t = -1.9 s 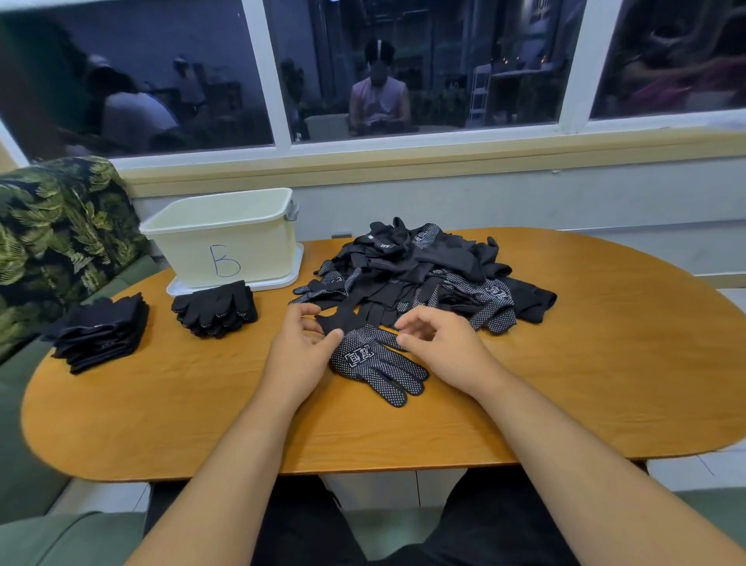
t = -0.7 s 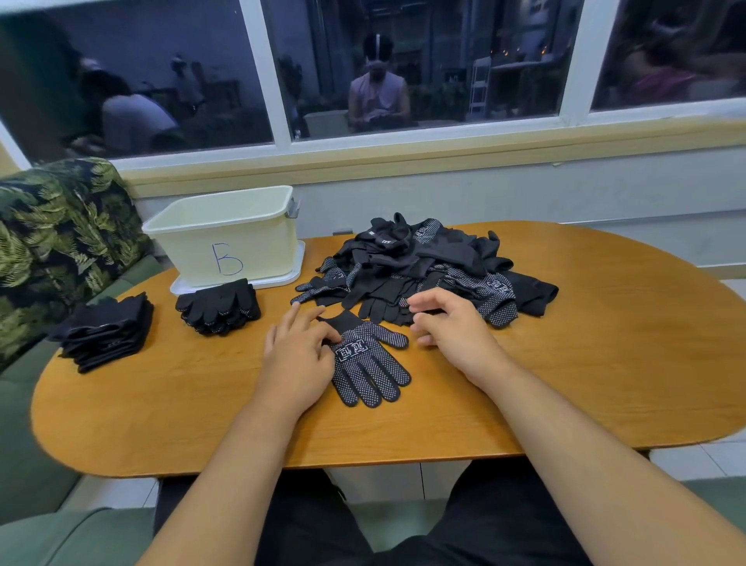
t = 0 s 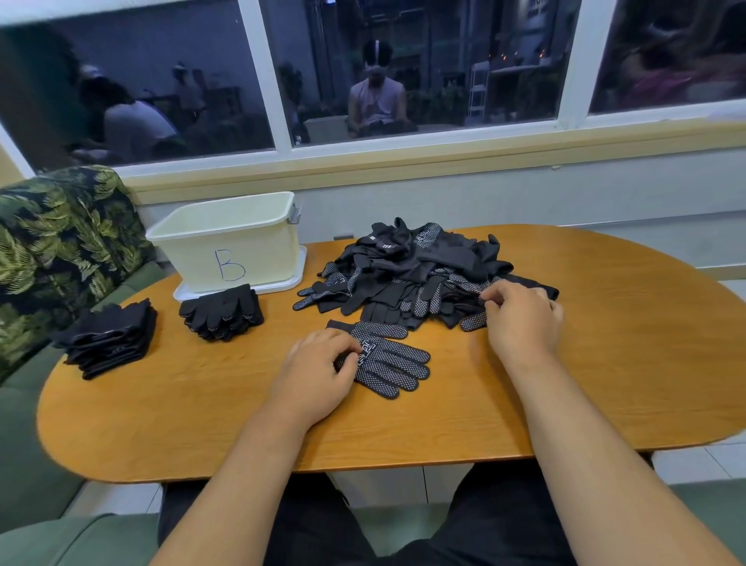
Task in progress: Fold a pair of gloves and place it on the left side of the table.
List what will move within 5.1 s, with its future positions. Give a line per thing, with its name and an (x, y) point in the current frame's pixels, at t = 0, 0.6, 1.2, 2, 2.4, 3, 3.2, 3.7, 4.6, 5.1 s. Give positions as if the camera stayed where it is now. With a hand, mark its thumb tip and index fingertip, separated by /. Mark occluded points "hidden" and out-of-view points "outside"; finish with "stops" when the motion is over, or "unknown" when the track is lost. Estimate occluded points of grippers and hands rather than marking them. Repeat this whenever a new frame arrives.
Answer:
black dotted work glove: (375, 358) (393, 363) (381, 384) (370, 363) (370, 371) (331, 386) (313, 387) (264, 396) stops
black dotted work glove: (476, 301) (449, 323) (442, 334) (456, 309) (477, 311) (527, 329) (524, 331) (447, 331) stops
black dotted work glove: hidden hidden hidden hidden hidden hidden hidden (288, 310) (120, 277) (219, 380)
left hand: (355, 349)/(362, 351) (373, 367)/(384, 362) (395, 381)/(409, 351) (378, 356)/(370, 327) (377, 370)/(365, 340) (363, 361)/(356, 327) (360, 360)/(350, 325) (318, 330)/(320, 320) (318, 325)/(308, 301) (337, 330)/(320, 297)
right hand: (495, 298)/(483, 295) (474, 297)/(462, 285) (473, 313)/(473, 302) (482, 301)/(472, 280) (516, 320)/(501, 287) (473, 320)/(464, 313) (473, 315)/(464, 302) (364, 297)/(366, 283) (351, 204)/(359, 217) (308, 311)/(335, 327)

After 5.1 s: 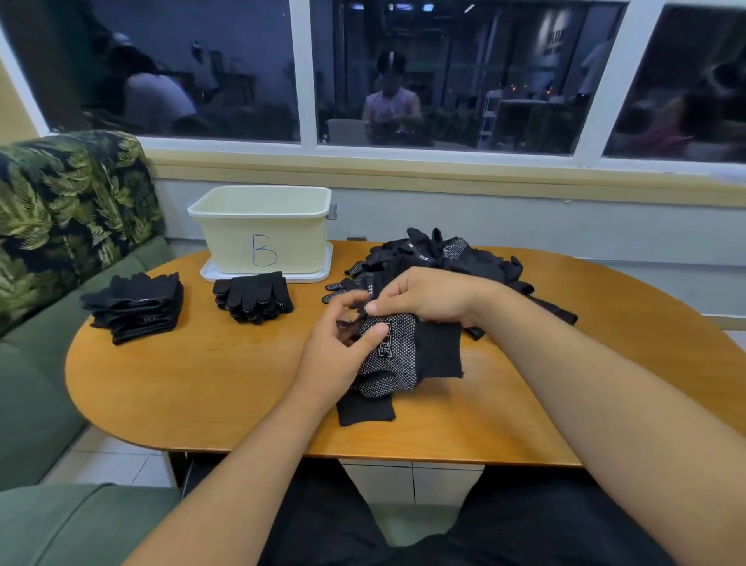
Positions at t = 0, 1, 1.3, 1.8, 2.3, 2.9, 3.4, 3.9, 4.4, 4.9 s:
black dotted work glove: hidden (387, 287) (387, 287) (386, 288) (408, 273) (366, 299) (360, 286) (350, 289) (363, 286) (369, 290)
black dotted work glove: (402, 350) (480, 288) (497, 298) stops
left hand: (385, 327)/(371, 293) (342, 333)/(354, 318) (318, 340)/(328, 311) (323, 338)/(335, 312) (349, 309)/(352, 298) (346, 271)/(351, 267) (351, 239)/(358, 233) (345, 245)/(353, 242) (357, 244)/(364, 240) (366, 246)/(374, 240)
right hand: (364, 304)/(382, 323) (489, 247)/(491, 238) (471, 261)/(458, 245) (408, 318)/(404, 308) (409, 221)/(418, 230) (378, 276)/(394, 267) (368, 268)/(357, 255) (419, 269)/(407, 264) (482, 248)/(467, 242) (376, 261)/(367, 248)

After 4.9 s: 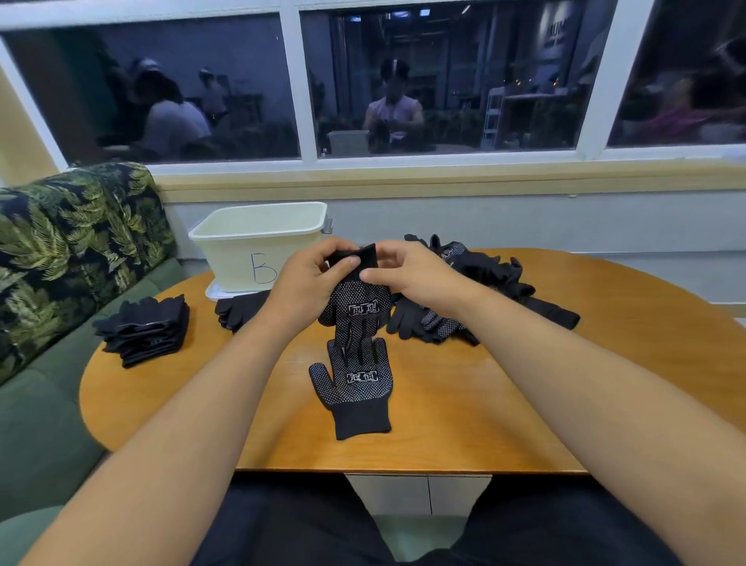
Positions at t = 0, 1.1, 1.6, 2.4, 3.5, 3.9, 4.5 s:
black dotted work glove: (358, 303) (355, 364) (357, 365) (357, 368) (357, 389) (361, 379) (361, 378)
left hand: (354, 260)/(361, 254) (321, 392)/(319, 369) (342, 402)/(316, 355) (326, 406)/(342, 399) (359, 397)/(343, 359) (337, 385)/(337, 363) (336, 411)/(347, 377)
right hand: (365, 274)/(356, 261) (372, 404)/(352, 384) (366, 394)/(351, 381) (368, 411)/(350, 395) (349, 370)/(335, 346) (385, 342)/(369, 337) (386, 409)/(376, 402)

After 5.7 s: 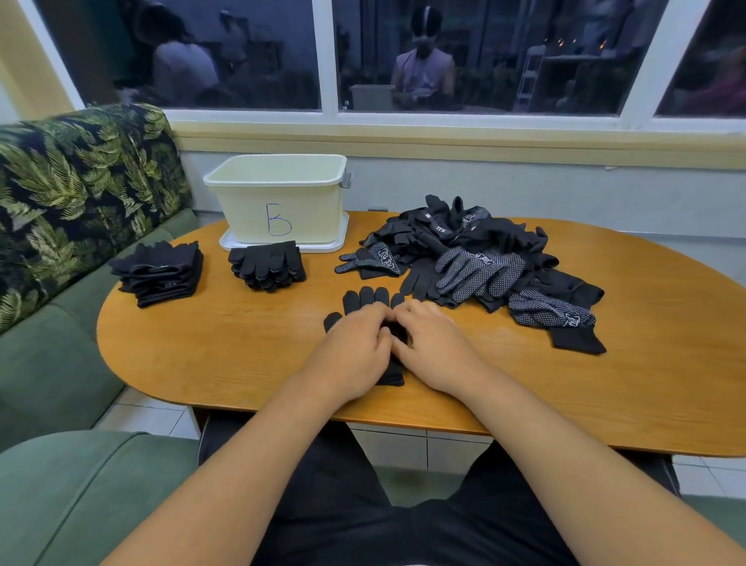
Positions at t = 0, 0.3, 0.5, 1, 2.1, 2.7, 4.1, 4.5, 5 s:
left hand: (383, 323)/(394, 317) (375, 319)/(373, 295) (376, 315)/(376, 287) (347, 316)/(359, 299) (378, 375)/(368, 360) (375, 381)/(369, 377) (365, 369)/(362, 369) (357, 373)/(363, 368) (346, 382)/(362, 365)
right hand: (386, 332)/(387, 319) (386, 331)/(383, 308) (389, 328)/(392, 302) (415, 325)/(401, 318) (396, 347)/(388, 342) (413, 349)/(395, 350) (389, 356)/(413, 359) (394, 362)/(386, 354) (386, 375)/(383, 366)

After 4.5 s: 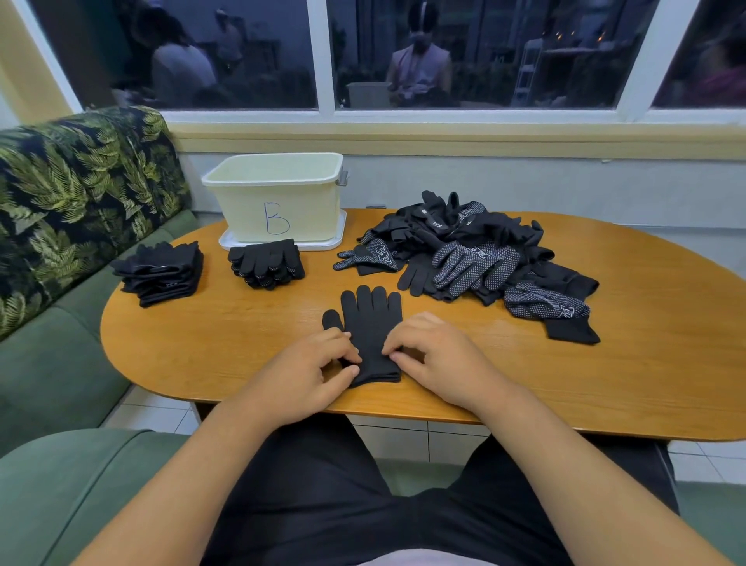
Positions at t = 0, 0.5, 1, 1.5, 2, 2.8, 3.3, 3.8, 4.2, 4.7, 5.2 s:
black dotted work glove: (375, 376) (368, 370) (379, 348) (390, 320) (392, 318) (387, 322) (393, 318) (392, 318) (395, 317) (392, 320) (314, 289)
black dotted work glove: (371, 331) (370, 331) (380, 328) (389, 317) (391, 316) (386, 320) (392, 317) (392, 318) (395, 317) (392, 320) (316, 290)
left hand: (355, 367)/(361, 362) (344, 375)/(360, 358) (381, 370)/(379, 342) (376, 323)/(379, 329) (379, 304)/(368, 305) (355, 311)/(372, 296) (388, 322)/(388, 318) (344, 270)/(381, 297) (356, 281)/(380, 297) (365, 289)/(373, 290) (289, 279)/(275, 270)
right hand: (392, 356)/(384, 348) (384, 368)/(381, 359) (400, 344)/(401, 345) (399, 338)/(400, 317) (406, 305)/(415, 323) (416, 318)/(385, 310) (389, 330)/(390, 319) (405, 298)/(396, 292) (408, 297)/(399, 288) (400, 308)/(395, 289) (343, 291)/(348, 270)

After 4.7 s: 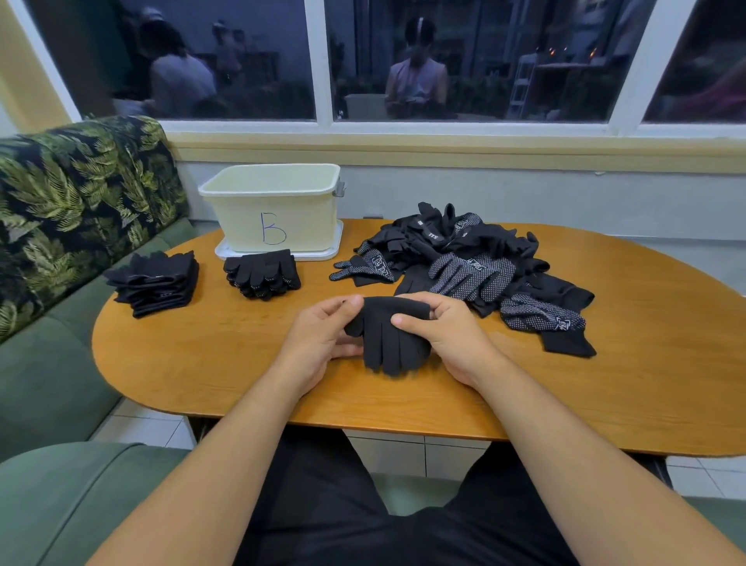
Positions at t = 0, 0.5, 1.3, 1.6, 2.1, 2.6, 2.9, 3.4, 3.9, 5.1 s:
black dotted work glove: (388, 333) (312, 301) (255, 253) (259, 263) (271, 260) (263, 261) stops
black dotted work glove: (388, 333) (312, 301) (255, 253) (259, 263) (271, 260) (263, 264) stops
black dotted work glove: (366, 267) (366, 267) (366, 267) (366, 267) (366, 267) (366, 267) (366, 267) (366, 267) (369, 265) (389, 293)
left hand: (361, 301)/(370, 302) (285, 291)/(271, 281) (236, 243)/(232, 231) (241, 254)/(236, 242) (276, 250)/(276, 239) (398, 292)/(394, 296) (413, 308)/(415, 295) (410, 306)/(412, 294) (386, 292)/(386, 277) (374, 279)/(381, 272)
right hand: (396, 320)/(391, 301) (339, 303)/(344, 281) (272, 247)/(265, 239) (268, 258)/(270, 252) (335, 260)/(325, 257) (442, 297)/(432, 292) (453, 306)/(435, 291) (467, 306)/(449, 281) (472, 302)/(468, 276) (420, 297)/(413, 291)

